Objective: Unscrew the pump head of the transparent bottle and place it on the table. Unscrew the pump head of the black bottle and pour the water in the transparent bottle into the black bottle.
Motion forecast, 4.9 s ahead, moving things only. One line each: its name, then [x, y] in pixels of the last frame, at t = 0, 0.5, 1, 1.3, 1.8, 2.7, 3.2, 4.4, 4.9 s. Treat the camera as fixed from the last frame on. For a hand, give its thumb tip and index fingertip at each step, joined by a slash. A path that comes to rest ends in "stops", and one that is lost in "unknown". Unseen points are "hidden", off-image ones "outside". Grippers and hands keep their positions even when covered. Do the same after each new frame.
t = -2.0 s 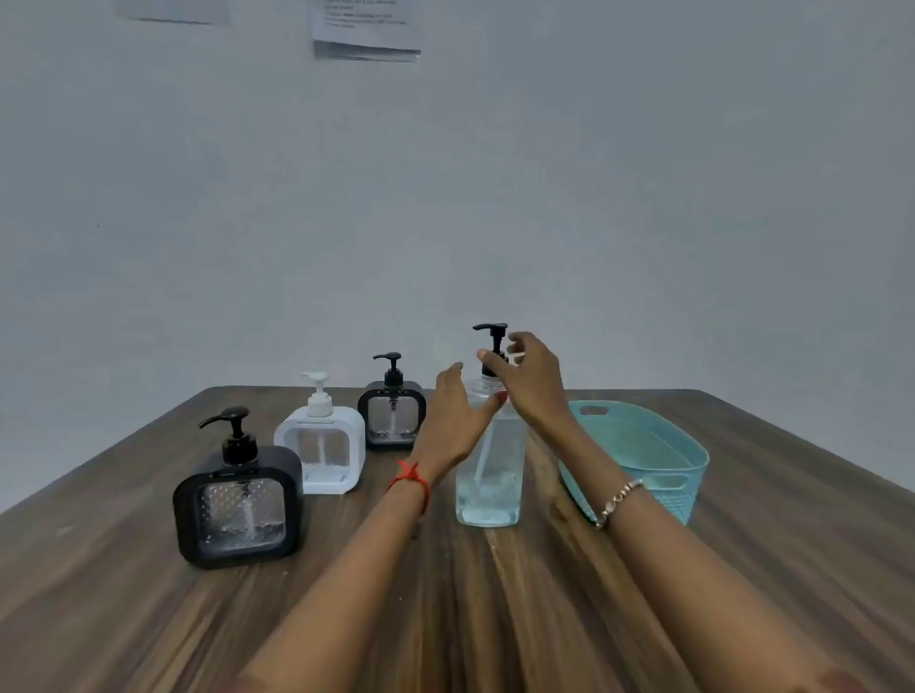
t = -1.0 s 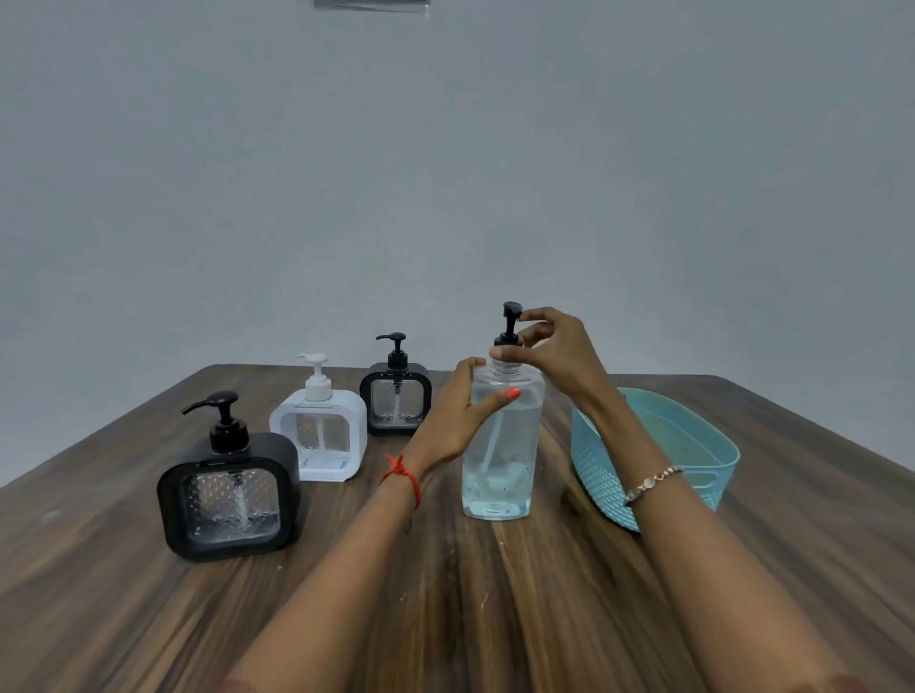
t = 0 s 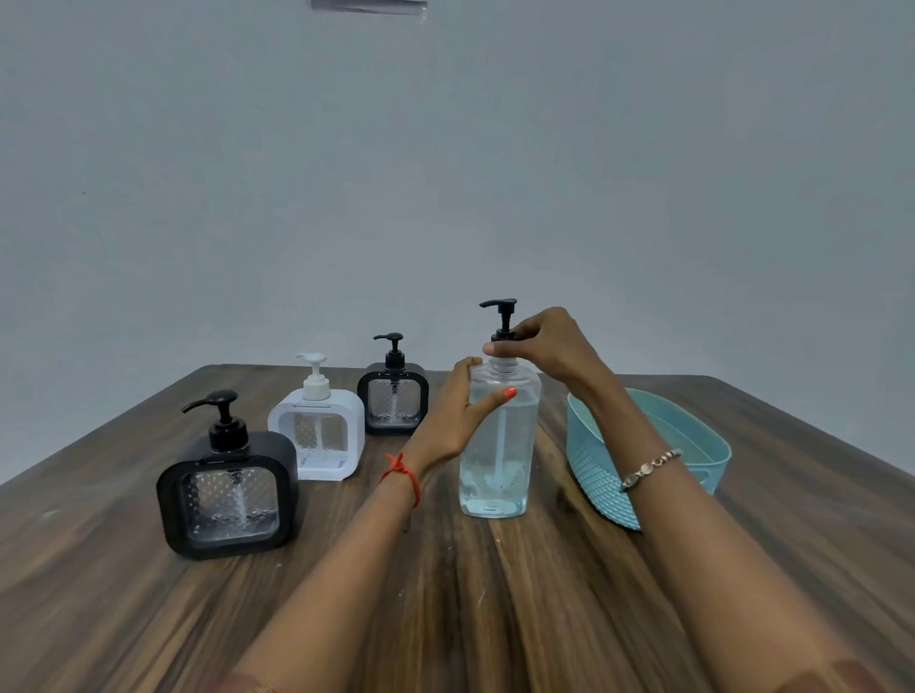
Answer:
black pump head with long tube: [503, 342] [547, 247] [561, 211] [557, 198] [689, 132] [582, 535] stops
black square bottle: [227, 497] [227, 497] [227, 497] [227, 497] [227, 497] [227, 497] [227, 497] [379, 489] [393, 480]
black pump head with short tube: [227, 434] [227, 434] [227, 434] [227, 434] [227, 434] [227, 434] [227, 434] [379, 397] [407, 398]
left hand: [512, 383]/[485, 355] [511, 383]/[489, 358] [512, 384]/[492, 361] [512, 384]/[491, 360] [512, 386]/[488, 359] [485, 378]/[435, 338] [206, 351]/[167, 307] [370, 456]/[375, 421] [389, 441]/[381, 410]
right hand: [483, 346]/[498, 350] [534, 244]/[533, 248] [543, 208]/[561, 216] [533, 201]/[561, 207] [659, 135]/[691, 109] [577, 491]/[532, 475] [229, 418]/[261, 391] [380, 397]/[352, 371] [398, 419]/[398, 368]

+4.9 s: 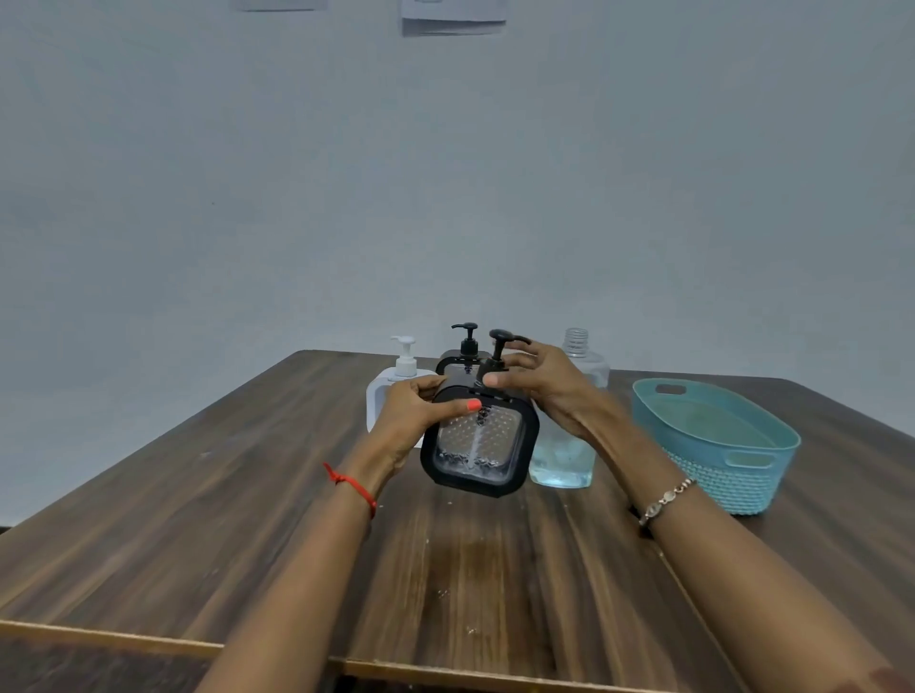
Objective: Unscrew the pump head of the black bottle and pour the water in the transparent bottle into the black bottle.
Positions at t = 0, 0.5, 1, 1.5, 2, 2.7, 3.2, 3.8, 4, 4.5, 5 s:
tall transparent bottle: [565, 430] [565, 430] [565, 430] [565, 430] [568, 414] [564, 406] [575, 362] [594, 362] [597, 362] stops
black square bottle: [479, 440] [484, 440] [459, 432] [454, 425] [471, 413] [468, 390] [468, 367] [473, 369] [476, 372] stops
black pump head with short tube: [493, 372] [494, 370] [576, 310] [532, 502] stops
left hand: [477, 407]/[469, 383] [480, 408]/[475, 388] [458, 408]/[449, 391] [451, 400]/[438, 388] [469, 387]/[453, 380] [478, 368]/[439, 362] [493, 351]/[445, 345] [508, 355]/[456, 350] [513, 359]/[459, 353] stops
right hand: [486, 387]/[485, 347] [481, 380]/[486, 366] [565, 309]/[563, 301] [516, 524]/[535, 496] [554, 400]/[578, 364] [531, 392]/[573, 359] [534, 374]/[565, 313] [551, 382]/[561, 311] [557, 382]/[560, 314] [568, 383]/[565, 318] [562, 378]/[559, 310]

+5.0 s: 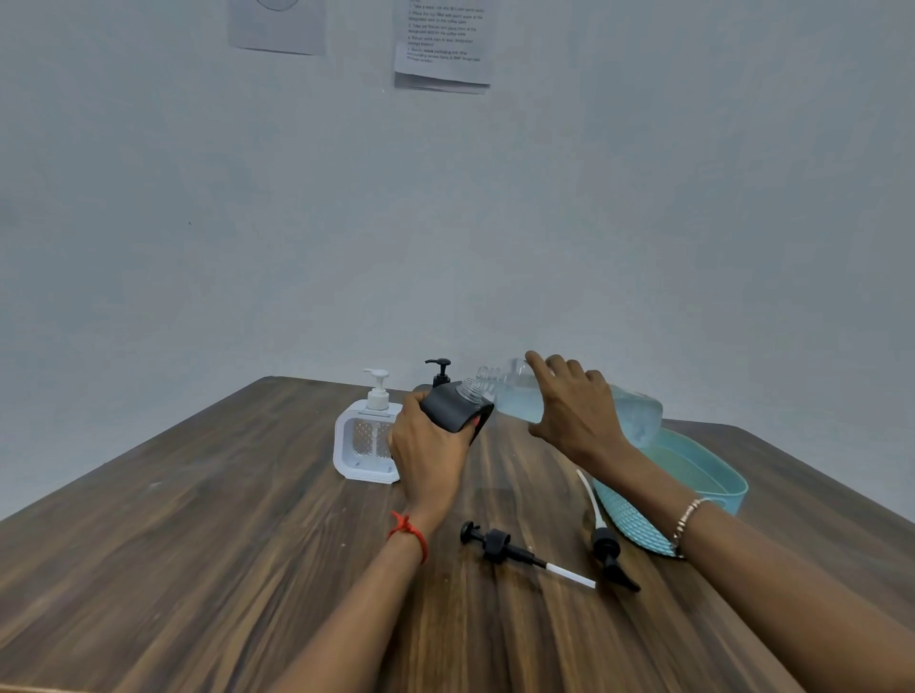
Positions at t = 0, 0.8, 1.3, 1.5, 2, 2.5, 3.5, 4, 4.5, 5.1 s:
tall transparent bottle: [569, 402] [563, 402] [562, 403] [561, 403] [561, 403] [559, 402] [552, 411] [534, 420] [527, 447] [559, 469]
black square bottle: [452, 416] [444, 422] [441, 425] [441, 426] [441, 426] [441, 427] [437, 432] [439, 436] [436, 453] [441, 445]
left hand: [487, 404]/[438, 396] [476, 407]/[426, 398] [470, 413]/[422, 403] [471, 412]/[425, 407] [471, 414]/[424, 406] [472, 415]/[424, 412] [468, 418]/[419, 411] [462, 419]/[419, 411] [452, 421]/[412, 410] [448, 415]/[418, 409]
right hand: [532, 419]/[530, 354] [529, 419]/[522, 356] [528, 426]/[520, 360] [527, 425]/[519, 359] [525, 422]/[518, 358] [525, 422]/[516, 357] [518, 427]/[513, 361] [499, 428]/[523, 367] [511, 438]/[527, 394] [537, 431]/[547, 422]

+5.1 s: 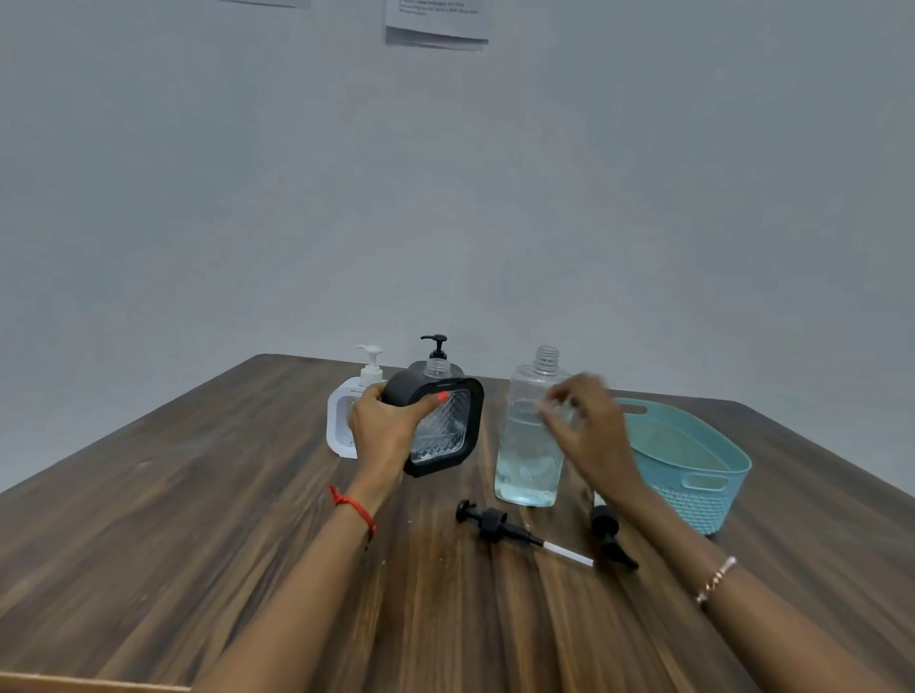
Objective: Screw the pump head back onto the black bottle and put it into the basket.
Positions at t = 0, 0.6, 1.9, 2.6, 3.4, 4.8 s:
black square bottle: [435, 423] [436, 425] [493, 415] [493, 421] [495, 431] [693, 392]
black pump head with short tube: [499, 526] [529, 440] [502, 344] [494, 350] [495, 362] [701, 330]
left hand: [442, 392]/[411, 386] [445, 393]/[414, 385] [495, 385]/[472, 369] [492, 392]/[474, 378] [493, 400]/[480, 384] [691, 368]/[672, 345]
right hand: [534, 408]/[545, 399] [510, 441]/[517, 448] [487, 335]/[495, 339] [528, 346]/[513, 327] [489, 369]/[486, 351] [725, 384]/[718, 336]

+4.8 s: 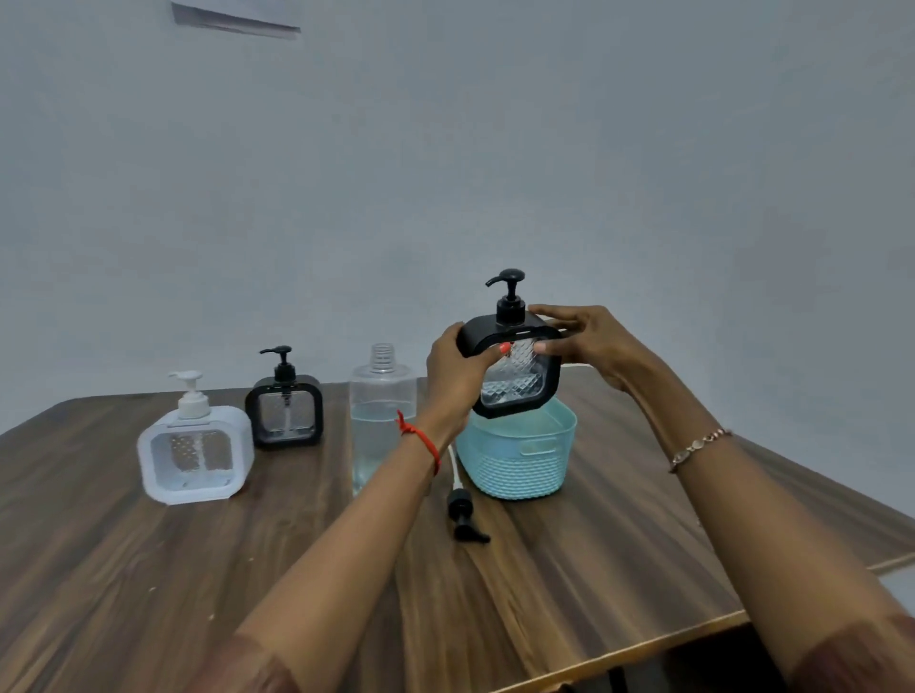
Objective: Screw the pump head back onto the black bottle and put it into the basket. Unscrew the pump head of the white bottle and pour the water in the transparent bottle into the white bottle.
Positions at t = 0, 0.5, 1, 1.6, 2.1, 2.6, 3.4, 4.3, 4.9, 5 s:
black square bottle: [510, 367] [528, 416] [523, 428] stops
black pump head with short tube: [510, 309] [521, 377] [521, 398] stops
white square bottle: [196, 456] [196, 456] [196, 456] [196, 456] [196, 456] [196, 456] [216, 468] [250, 488] [266, 464] [270, 462]
white pump head: [193, 404] [193, 404] [193, 404] [193, 404] [193, 404] [193, 404] [200, 410] [238, 407] [254, 391] [261, 390]
left hand: [505, 345]/[490, 326] [520, 402]/[524, 393] [510, 417]/[498, 424] [493, 383]/[480, 365] [343, 397]/[346, 379] [214, 434]/[180, 403] [212, 453]/[176, 429] [231, 475]/[253, 435] [263, 450]/[254, 419] [267, 449]/[257, 417]
right hand: [537, 355]/[530, 312] [548, 409]/[539, 378] [540, 427]/[535, 397] [548, 380]/[529, 371] [447, 481]/[412, 483] [257, 463]/[256, 429] [223, 439]/[232, 414] [247, 419]/[218, 389] [251, 406]/[262, 367] [248, 407]/[269, 372]

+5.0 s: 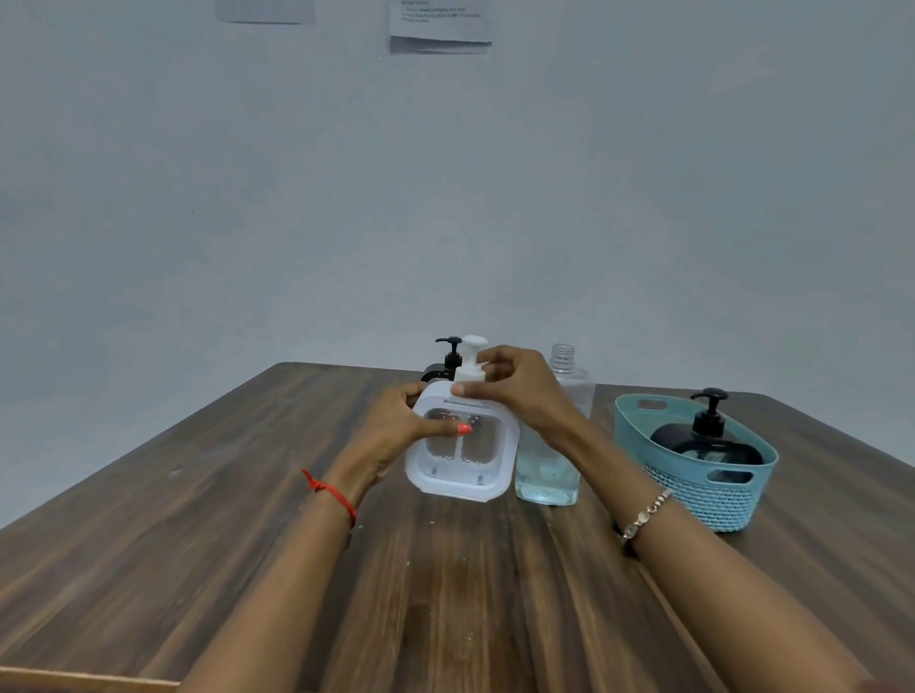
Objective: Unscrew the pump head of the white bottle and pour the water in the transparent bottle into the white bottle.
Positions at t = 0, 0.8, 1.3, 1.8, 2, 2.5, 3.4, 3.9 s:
tall transparent bottle: [550, 440] [550, 440] [550, 440] [550, 440] [550, 440] [551, 436] [582, 396] [596, 390]
white square bottle: [463, 442] [421, 433] [421, 432] [440, 431] [447, 423] [461, 422] [466, 401] [473, 404]
white pump head: [469, 376] [514, 335] [481, 507] stops
left hand: [466, 429]/[458, 400] [431, 420]/[414, 395] [432, 417]/[410, 393] [449, 415]/[426, 393] [455, 403]/[431, 383] [473, 410]/[447, 387] [488, 401]/[446, 375] [495, 402]/[464, 380]
right hand: [456, 389]/[469, 360] [503, 353]/[504, 321] [494, 517]/[461, 493] [519, 472]/[496, 452] [552, 393]/[580, 359] [524, 423]/[558, 385] [548, 414]/[557, 345] [560, 403]/[552, 338]

